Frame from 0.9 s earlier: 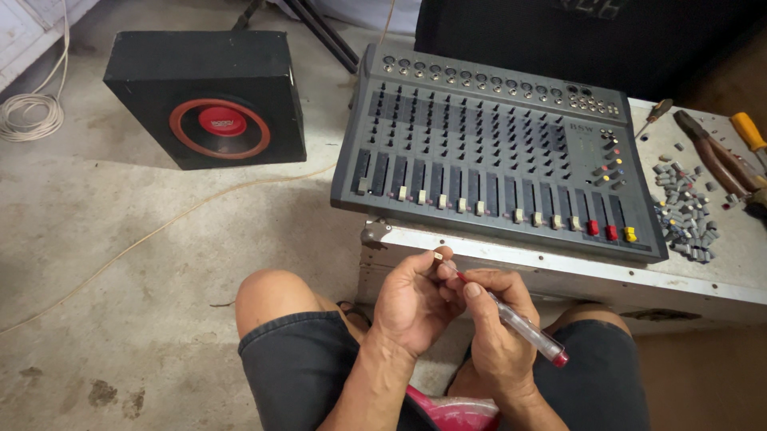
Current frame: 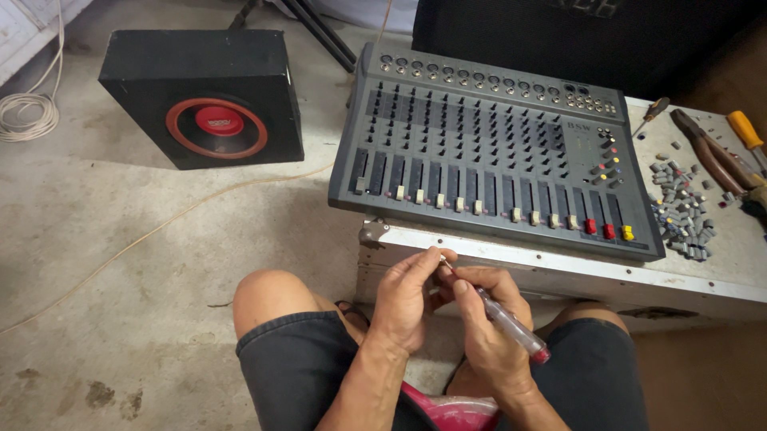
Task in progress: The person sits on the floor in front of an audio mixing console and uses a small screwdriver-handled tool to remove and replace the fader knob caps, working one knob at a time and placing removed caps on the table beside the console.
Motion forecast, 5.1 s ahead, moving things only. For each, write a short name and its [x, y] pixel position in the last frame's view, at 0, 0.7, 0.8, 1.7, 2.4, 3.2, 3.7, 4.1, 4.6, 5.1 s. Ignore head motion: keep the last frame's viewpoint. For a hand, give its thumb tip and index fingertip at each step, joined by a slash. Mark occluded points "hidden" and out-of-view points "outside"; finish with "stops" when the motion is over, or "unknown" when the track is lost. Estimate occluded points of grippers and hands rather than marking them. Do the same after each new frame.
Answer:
clear screwdriver with red cap: [503, 318] [516, 312] [511, 312] [513, 307] [503, 310] [512, 305] [485, 292] [500, 284] [485, 257] [467, 246]
white fader knob cap: [441, 259] [434, 253] [435, 253] [439, 256] [443, 258] [424, 256] [413, 254] [406, 235] hidden hidden
left hand: [429, 251]/[448, 258] [419, 246]/[446, 251] [422, 246]/[446, 249] [431, 254]/[441, 247] [436, 256]/[443, 250] [428, 254]/[435, 249] [405, 254]/[408, 249] [397, 234]/[402, 226] [372, 185]/[375, 178] [370, 188]/[373, 184]
right hand: [460, 287]/[459, 277] [477, 283]/[471, 275] [472, 280]/[468, 271] [471, 279]/[468, 270] [463, 283]/[461, 273] [475, 282]/[468, 273] [451, 271]/[446, 262] [468, 262]/[462, 254] [456, 236]/[450, 229] [438, 224]/[430, 220]

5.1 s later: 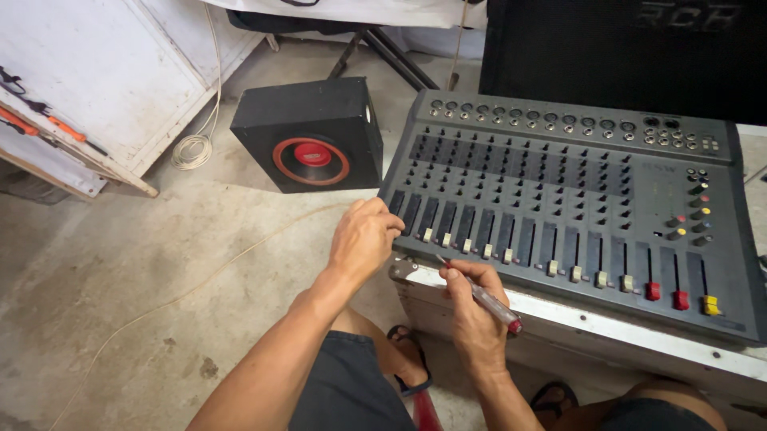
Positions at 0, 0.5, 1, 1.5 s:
clear screwdriver with red cap: [484, 298] [476, 298] [474, 292] [467, 288]
left hand: [397, 231]/[399, 228] [399, 230]/[402, 227] [395, 252]/[397, 233] [390, 256]/[398, 229]
right hand: [453, 273]/[451, 267] [446, 273]/[446, 268] [444, 268]/[444, 263] [436, 265]/[438, 260]

